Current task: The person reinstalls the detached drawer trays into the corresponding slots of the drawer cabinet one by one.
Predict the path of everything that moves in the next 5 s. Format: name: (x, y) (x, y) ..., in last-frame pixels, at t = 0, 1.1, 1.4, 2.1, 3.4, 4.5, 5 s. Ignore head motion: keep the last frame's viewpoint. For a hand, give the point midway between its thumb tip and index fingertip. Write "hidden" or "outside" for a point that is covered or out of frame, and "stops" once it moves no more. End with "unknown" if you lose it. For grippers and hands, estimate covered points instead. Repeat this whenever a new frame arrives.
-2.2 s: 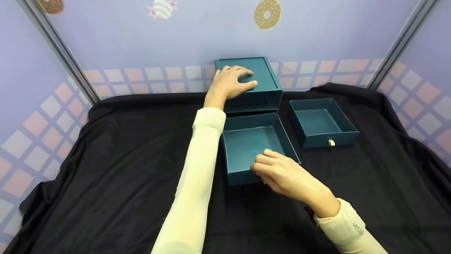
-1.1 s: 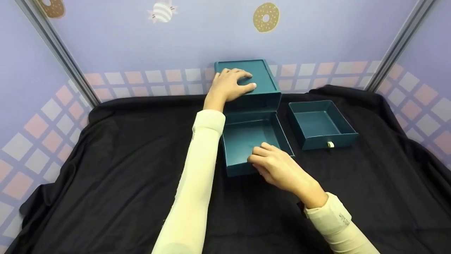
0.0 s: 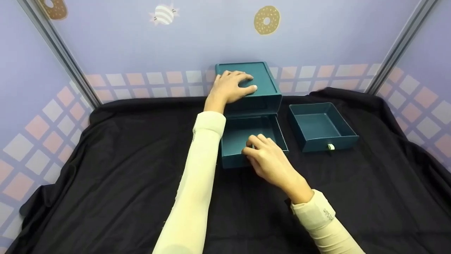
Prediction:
teal drawer tray: (252, 140) (251, 136) (251, 135) (251, 134) (251, 132) (250, 128) (249, 127)
right hand: (244, 152) (243, 142) (243, 141) (240, 142) (241, 139) (243, 143) (243, 142)

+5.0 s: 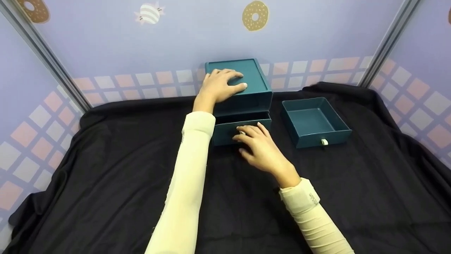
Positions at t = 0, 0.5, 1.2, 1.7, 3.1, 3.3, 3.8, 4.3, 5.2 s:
right hand: (235, 141) (235, 139) (236, 137) (237, 137) (303, 122) (313, 126) (312, 133) stops

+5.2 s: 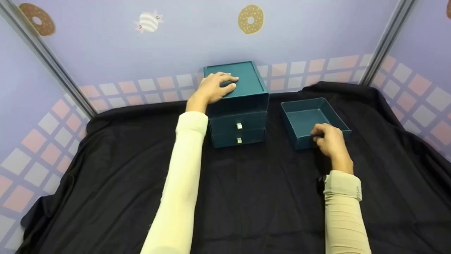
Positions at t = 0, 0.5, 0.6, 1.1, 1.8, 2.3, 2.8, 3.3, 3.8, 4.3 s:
teal drawer tray: (314, 123) (311, 125) (311, 126) (305, 129) (310, 134) (316, 134) (313, 135) (305, 130) (296, 127) (282, 126)
right hand: (311, 134) (306, 137) (306, 137) (301, 138) (305, 149) (308, 150) (309, 151) (301, 148) (289, 143) (275, 144)

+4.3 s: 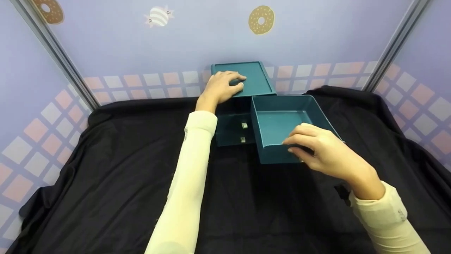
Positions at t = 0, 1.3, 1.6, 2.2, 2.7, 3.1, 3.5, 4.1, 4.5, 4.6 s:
teal drawer tray: (292, 128) (263, 132) (258, 133) (255, 133) (254, 131) (254, 128) (252, 125) (251, 117) (249, 112) (248, 112)
right hand: (283, 145) (248, 152) (242, 153) (241, 154) (242, 153) (241, 149) (238, 144) (235, 127) (233, 117) (233, 114)

